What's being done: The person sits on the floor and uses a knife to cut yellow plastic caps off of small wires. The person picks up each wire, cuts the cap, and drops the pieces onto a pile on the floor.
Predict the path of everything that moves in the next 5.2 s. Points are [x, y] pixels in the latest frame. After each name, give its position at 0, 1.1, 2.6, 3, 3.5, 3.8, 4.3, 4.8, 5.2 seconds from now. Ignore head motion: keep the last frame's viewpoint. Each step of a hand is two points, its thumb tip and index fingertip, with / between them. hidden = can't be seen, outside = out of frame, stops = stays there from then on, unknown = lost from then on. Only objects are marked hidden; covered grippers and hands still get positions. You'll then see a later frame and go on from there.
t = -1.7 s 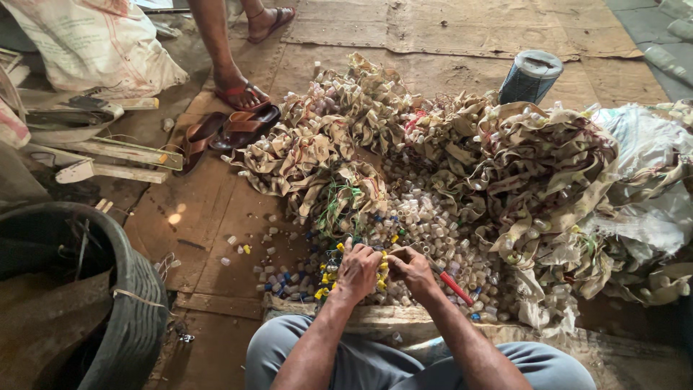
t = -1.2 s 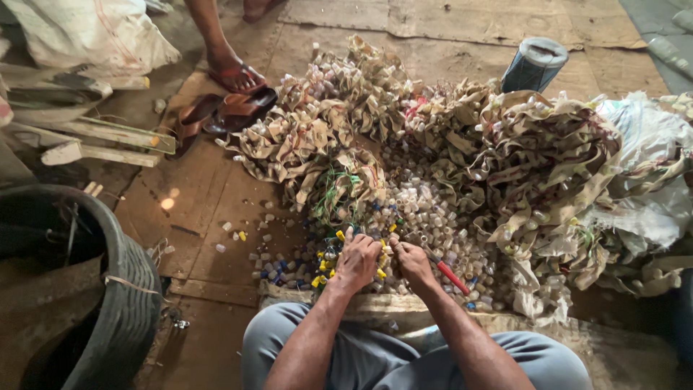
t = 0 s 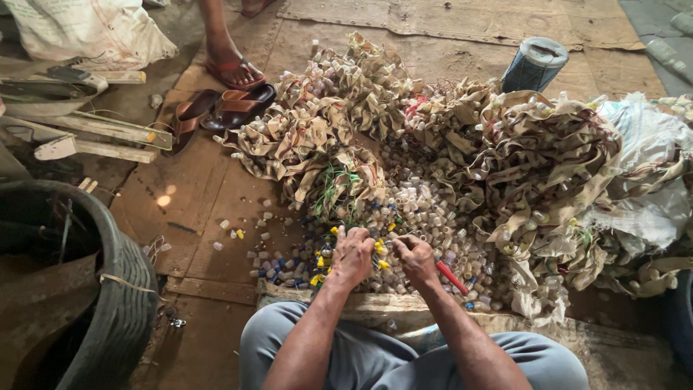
red-handled cutters: [442, 268] [421, 273] [388, 261] [415, 270] [409, 274] [407, 279] [419, 295] stops
left hand: [365, 250]/[372, 243] [370, 234]/[368, 231] [370, 233]/[369, 231] [369, 234]/[368, 233] [356, 224]/[355, 216] [374, 245]/[374, 242] [369, 244]/[368, 238] [365, 250]/[369, 243] [377, 255]/[383, 249]
right hand: [395, 242]/[392, 242] [415, 270]/[425, 283] [390, 274]/[392, 275] [406, 256]/[412, 270] [407, 272]/[413, 278] [404, 268]/[420, 258] [389, 260]/[393, 249] [388, 260]/[391, 249] [389, 244]/[385, 251]

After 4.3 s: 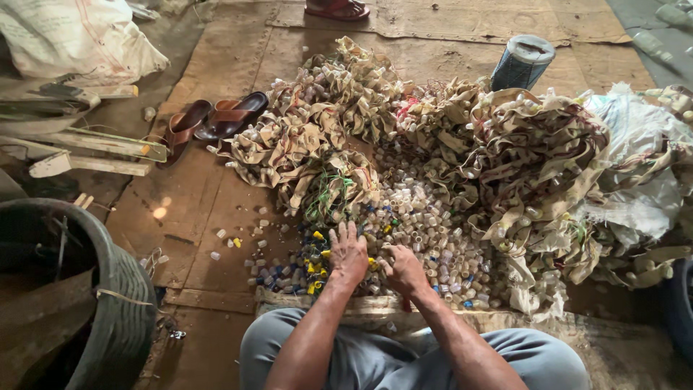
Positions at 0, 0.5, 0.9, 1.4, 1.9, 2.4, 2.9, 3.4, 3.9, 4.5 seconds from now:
red-handled cutters: [406, 301] [406, 301] [406, 301] [406, 301] [406, 301] [406, 301] [406, 301] [401, 285] [396, 283] [382, 272]
left hand: [361, 247]/[360, 242] [357, 253]/[361, 246] [368, 258]/[374, 252] [364, 258]/[371, 252] [365, 256]/[372, 250] [364, 256]/[371, 250] [373, 260]/[376, 249] [374, 247]/[371, 244] [372, 244]/[369, 243] [359, 233]/[356, 233]
right hand: [381, 262]/[385, 252] [380, 263]/[382, 251] [380, 247]/[377, 254] [380, 254]/[377, 248] [386, 254]/[381, 250] [382, 249]/[381, 249] [388, 244]/[386, 254] [397, 276]/[425, 267] [394, 279]/[410, 284] [393, 291]/[393, 284]

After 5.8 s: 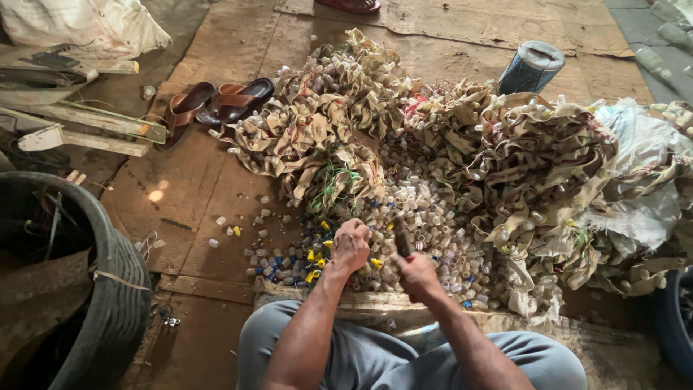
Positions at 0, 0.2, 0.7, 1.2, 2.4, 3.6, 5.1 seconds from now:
red-handled cutters: [405, 248] [411, 248] [416, 270] [416, 270] [416, 270] [416, 270] [411, 252]
left hand: [369, 233]/[368, 235] [371, 228]/[367, 234] [376, 241]/[367, 242] [368, 244]/[362, 237] [384, 246]/[388, 241] [382, 243]/[381, 244] [371, 224]/[370, 221]
right hand: [392, 257]/[394, 271] [402, 257]/[409, 270] [409, 249]/[420, 237] [399, 219]/[397, 221] [399, 232]/[397, 249] [420, 235]/[421, 219] [407, 265]/[407, 266]

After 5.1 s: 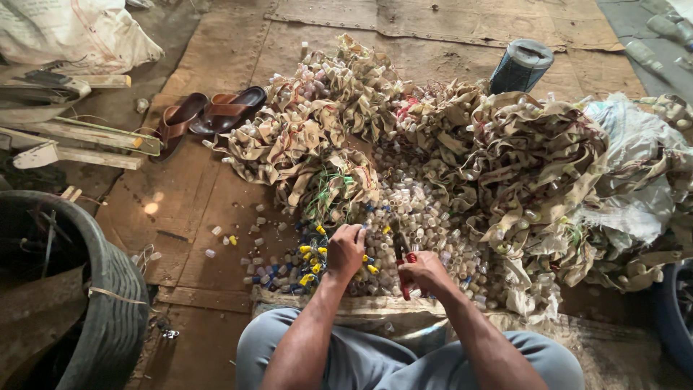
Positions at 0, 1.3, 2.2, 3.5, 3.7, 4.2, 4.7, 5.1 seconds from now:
red-handled cutters: [403, 257] [384, 257] [386, 255] [407, 282] [417, 295] [431, 298] stops
wire string with yellow caps: [336, 253] [335, 254] [335, 257] [346, 253] [342, 249] [345, 266] stops
left hand: [363, 230]/[361, 227] [356, 233]/[357, 224] [337, 219]/[340, 224] [329, 238]/[327, 235] [321, 231]/[321, 229] [341, 256]/[343, 251] [338, 252]/[343, 244] [364, 263]/[369, 252]
right hand: [400, 270]/[401, 271] [381, 269]/[392, 268] [378, 263]/[385, 278] [400, 265]/[413, 260] [391, 262]/[404, 255] [363, 271]/[358, 245] [364, 267]/[363, 250] [375, 246]/[376, 258]

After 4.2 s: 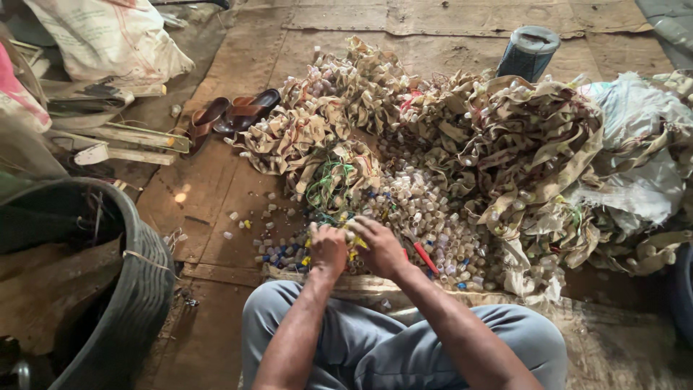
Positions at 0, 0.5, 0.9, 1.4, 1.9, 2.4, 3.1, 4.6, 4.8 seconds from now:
red-handled cutters: [419, 250] [419, 250] [419, 250] [419, 250] [419, 250] [419, 250] [419, 250] [358, 227] [357, 227]
left hand: [341, 236]/[344, 232] [338, 231]/[343, 224] [361, 241]/[366, 231] [369, 234]/[373, 229] [370, 232]/[373, 225] [369, 230]/[372, 223] [365, 241]/[370, 221] [351, 211]/[352, 214] [352, 210]/[352, 214]
right hand: [359, 248]/[354, 223] [362, 245]/[361, 230] [374, 227]/[376, 240] [386, 234]/[383, 227] [387, 233]/[382, 224] [392, 226]/[392, 218] [386, 225]/[383, 225] [379, 258]/[386, 259] [380, 260]/[385, 259]

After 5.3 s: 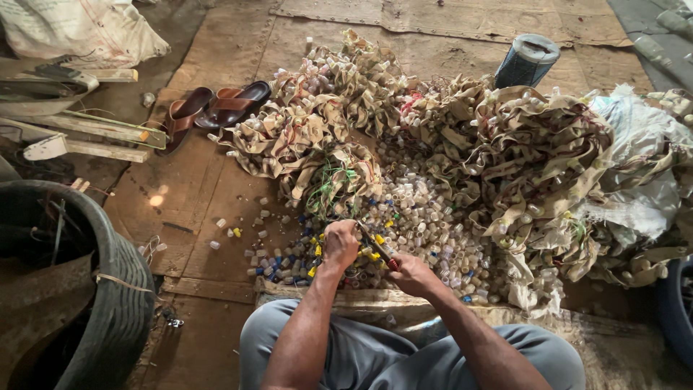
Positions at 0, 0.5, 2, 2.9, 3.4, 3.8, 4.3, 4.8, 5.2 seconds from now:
red-handled cutters: [382, 252] [381, 251] [433, 289] [433, 289] [433, 289] [433, 289] [433, 289] [411, 268] [401, 254]
wire string with yellow caps: [346, 249] [346, 251] [360, 252] [362, 252] [363, 252] [364, 248] stops
left hand: [353, 228]/[354, 231] [356, 228]/[355, 231] [368, 255]/[376, 242] [370, 251]/[375, 248] [369, 250]/[374, 246] [359, 250]/[360, 249] [371, 255]/[375, 247] [373, 239]/[370, 238] [361, 228]/[360, 229]
right hand: [384, 273]/[393, 272] [379, 263]/[385, 271] [390, 238]/[390, 255] [386, 248]/[384, 244] [405, 237]/[407, 222] [393, 240]/[389, 243] [394, 243]/[397, 237] [407, 274]/[410, 273] [402, 266]/[401, 270]

